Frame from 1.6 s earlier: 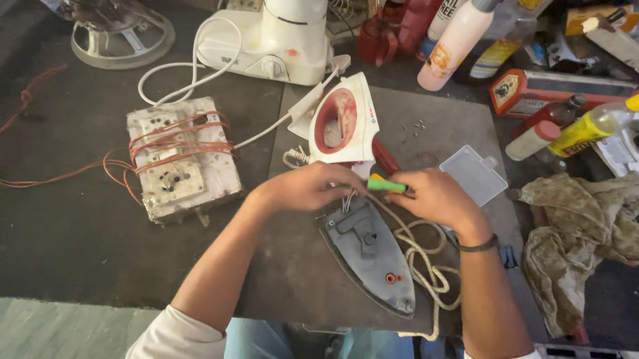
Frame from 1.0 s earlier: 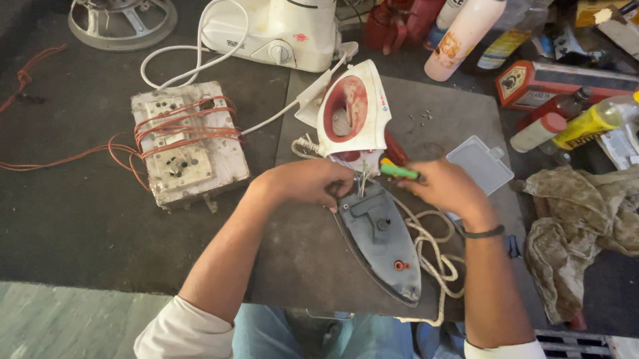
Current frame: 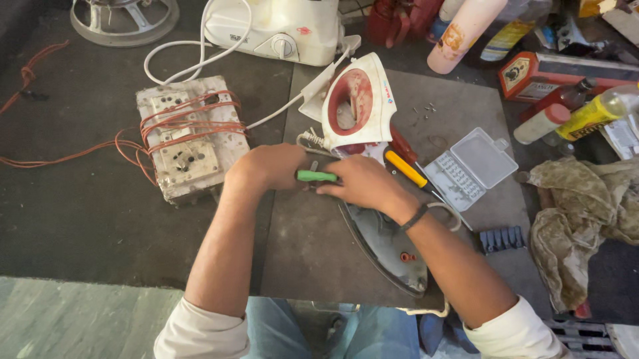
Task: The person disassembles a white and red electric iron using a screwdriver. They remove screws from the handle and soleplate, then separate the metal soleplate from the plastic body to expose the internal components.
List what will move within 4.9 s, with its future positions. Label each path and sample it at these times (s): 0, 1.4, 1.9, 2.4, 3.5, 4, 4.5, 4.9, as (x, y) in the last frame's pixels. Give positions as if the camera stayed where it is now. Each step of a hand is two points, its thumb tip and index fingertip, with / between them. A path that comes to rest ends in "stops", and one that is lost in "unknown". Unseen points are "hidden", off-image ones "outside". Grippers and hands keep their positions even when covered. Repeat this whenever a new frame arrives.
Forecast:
green-handled screwdriver: (318, 177) (409, 169) (406, 170) (411, 167) (403, 207) (416, 218) (412, 253) (417, 248)
left hand: (300, 190)/(299, 175) (352, 205)/(340, 190) (347, 196)/(345, 190) (319, 211)/(317, 206) (339, 213)/(356, 187) (341, 224)/(360, 179) (347, 219)/(363, 177) (346, 216)/(368, 175)
right hand: (320, 194)/(329, 181) (397, 182)/(400, 177) (395, 183)/(397, 174) (400, 176)/(405, 166) (390, 244)/(404, 203) (406, 240)/(418, 220) (405, 272)/(405, 243) (406, 259)/(400, 250)

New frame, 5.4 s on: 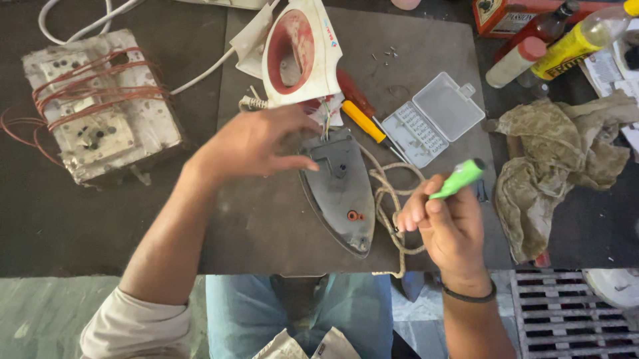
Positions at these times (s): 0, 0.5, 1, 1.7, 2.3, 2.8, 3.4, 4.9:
green-handled screwdriver: (451, 185) (420, 213) (415, 213) (406, 219) hidden hidden hidden hidden
grey iron soleplate: (339, 189) (335, 178) (337, 178) (338, 179) (340, 183) (339, 182) (330, 169) (316, 165)
left hand: (310, 171)/(312, 133) (364, 246)/(381, 228) (364, 244)/(373, 235) (363, 243)/(371, 234) (369, 254)/(374, 237) (375, 248)/(386, 244) (366, 225)/(378, 224) (366, 220)/(377, 217)
right hand: (435, 202)/(430, 190) (399, 228)/(400, 214) (392, 225)/(399, 212) (384, 236)/(380, 233) (429, 237)/(393, 249) (434, 228)/(411, 249) (424, 180)/(407, 209) (396, 170)/(399, 219)

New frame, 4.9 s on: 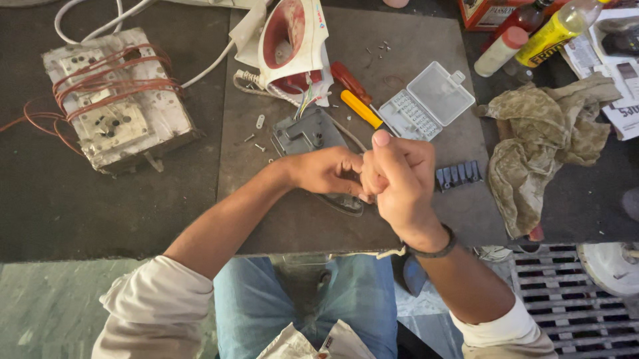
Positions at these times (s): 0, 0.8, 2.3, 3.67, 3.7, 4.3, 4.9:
right hand: (385, 133)/(391, 182) (394, 189)/(415, 197) (379, 149)/(397, 174) (389, 175)/(404, 182) (387, 172)/(402, 181) (368, 171)/(385, 205) (371, 169)/(388, 160)

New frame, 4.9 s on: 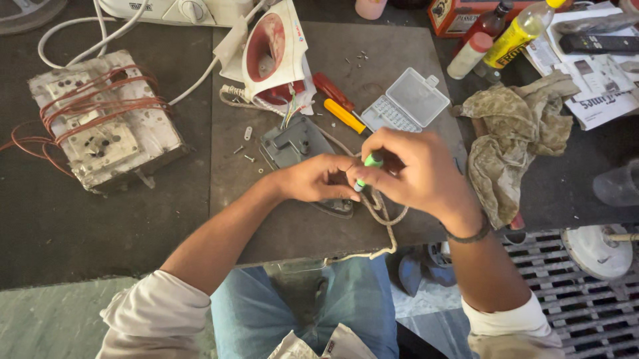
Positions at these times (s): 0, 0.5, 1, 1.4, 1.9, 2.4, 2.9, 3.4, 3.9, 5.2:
green-handled screwdriver: (367, 170) (367, 172) (367, 175) (365, 178) (362, 182) (366, 177) (364, 180) (361, 183) (359, 186) hidden
left hand: (355, 199)/(355, 190) (352, 202)/(363, 194) (354, 193)/(358, 194) (350, 205)/(364, 194) (357, 200)/(359, 189) (356, 201)/(365, 196) (352, 203)/(361, 194) (345, 208)/(360, 195) (355, 201)/(360, 192) (347, 208)/(362, 195)
right hand: (357, 169)/(372, 160) (354, 151)/(377, 188) (383, 134)/(374, 160) (364, 209)/(380, 208) (373, 133)/(375, 169) (357, 142)/(362, 162) (370, 178)/(384, 185) (350, 231)/(375, 222) (364, 142)/(368, 169) (348, 224)/(383, 207)

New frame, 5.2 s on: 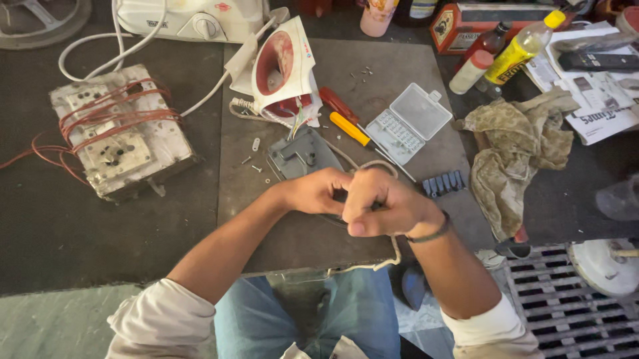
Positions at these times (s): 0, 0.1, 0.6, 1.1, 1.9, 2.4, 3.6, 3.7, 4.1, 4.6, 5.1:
right hand: (353, 233)/(387, 216) (348, 204)/(367, 214) (366, 222)/(376, 221) (374, 196)/(371, 179) (383, 204)/(372, 184) (373, 218)/(370, 181) (368, 200)/(368, 177) (382, 196)/(373, 167) (395, 192)/(383, 165) (376, 201)/(379, 181) (394, 191)/(387, 157)

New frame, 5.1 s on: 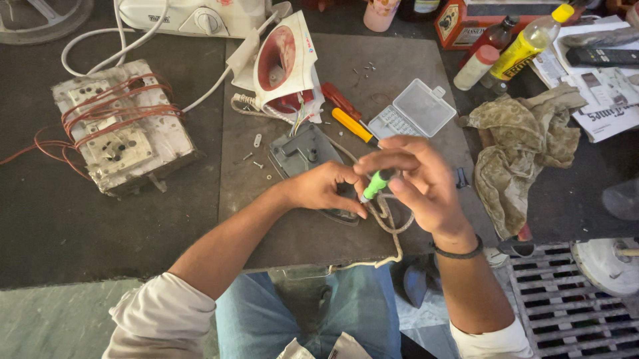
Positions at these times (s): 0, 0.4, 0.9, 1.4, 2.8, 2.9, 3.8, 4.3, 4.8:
green-handled screwdriver: (375, 186) (375, 185) (377, 185) (375, 185) (387, 174) (413, 163) (391, 132) stops
left hand: (363, 218)/(361, 204) (361, 218)/(357, 203) (360, 219)/(365, 202) (361, 218)/(360, 202) (357, 225)/(362, 203) (347, 228)/(355, 210) (358, 223)/(358, 213) (348, 220)/(354, 215) (348, 222)/(353, 217)
right hand: (393, 184)/(387, 150) (381, 198)/(387, 155) (377, 191)/(376, 156) (390, 198)/(375, 162) (402, 177)/(379, 148) (440, 155)/(418, 125) (409, 113)/(392, 97) stops

